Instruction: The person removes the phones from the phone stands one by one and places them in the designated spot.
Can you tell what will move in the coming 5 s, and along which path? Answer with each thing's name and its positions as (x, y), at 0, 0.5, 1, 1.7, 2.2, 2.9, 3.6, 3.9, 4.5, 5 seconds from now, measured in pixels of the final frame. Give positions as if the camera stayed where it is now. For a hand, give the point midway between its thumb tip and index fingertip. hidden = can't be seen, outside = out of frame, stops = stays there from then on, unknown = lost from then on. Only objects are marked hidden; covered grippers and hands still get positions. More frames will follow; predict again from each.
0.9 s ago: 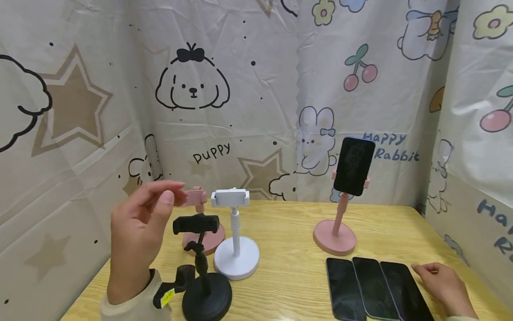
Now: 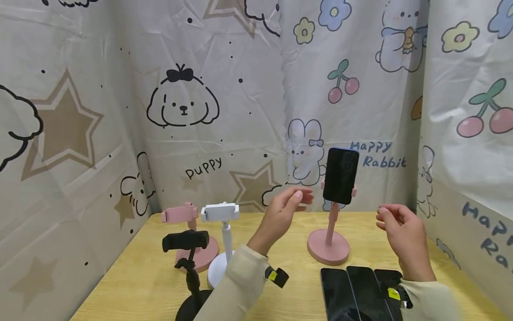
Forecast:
blue-edged smartphone: (341, 176) (341, 176) (341, 176) (314, 177) (297, 184) (289, 203) (282, 224) (282, 232) stops
pink phone stand: (332, 226) (332, 226) (332, 226) (309, 227) (293, 236) (286, 257) (278, 282) (277, 291) stops
left hand: (300, 191) (308, 179) (311, 179) (286, 182) (275, 192) (263, 202) (265, 230) (262, 244) (257, 246) (257, 245)
right hand: (371, 204) (354, 191) (345, 191) (319, 194) (307, 199) (296, 210) (290, 233) (289, 241) (289, 239) (286, 234)

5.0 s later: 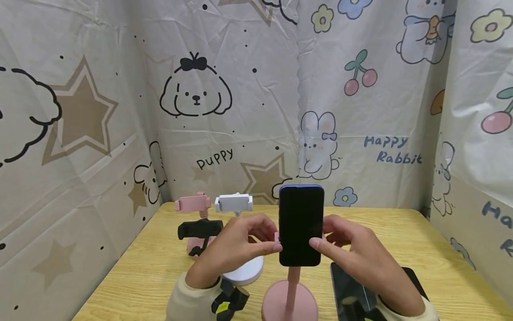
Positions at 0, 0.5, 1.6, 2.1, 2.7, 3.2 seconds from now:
right hand: (303, 228) (300, 213) (307, 211) (310, 211) (302, 215) unknown

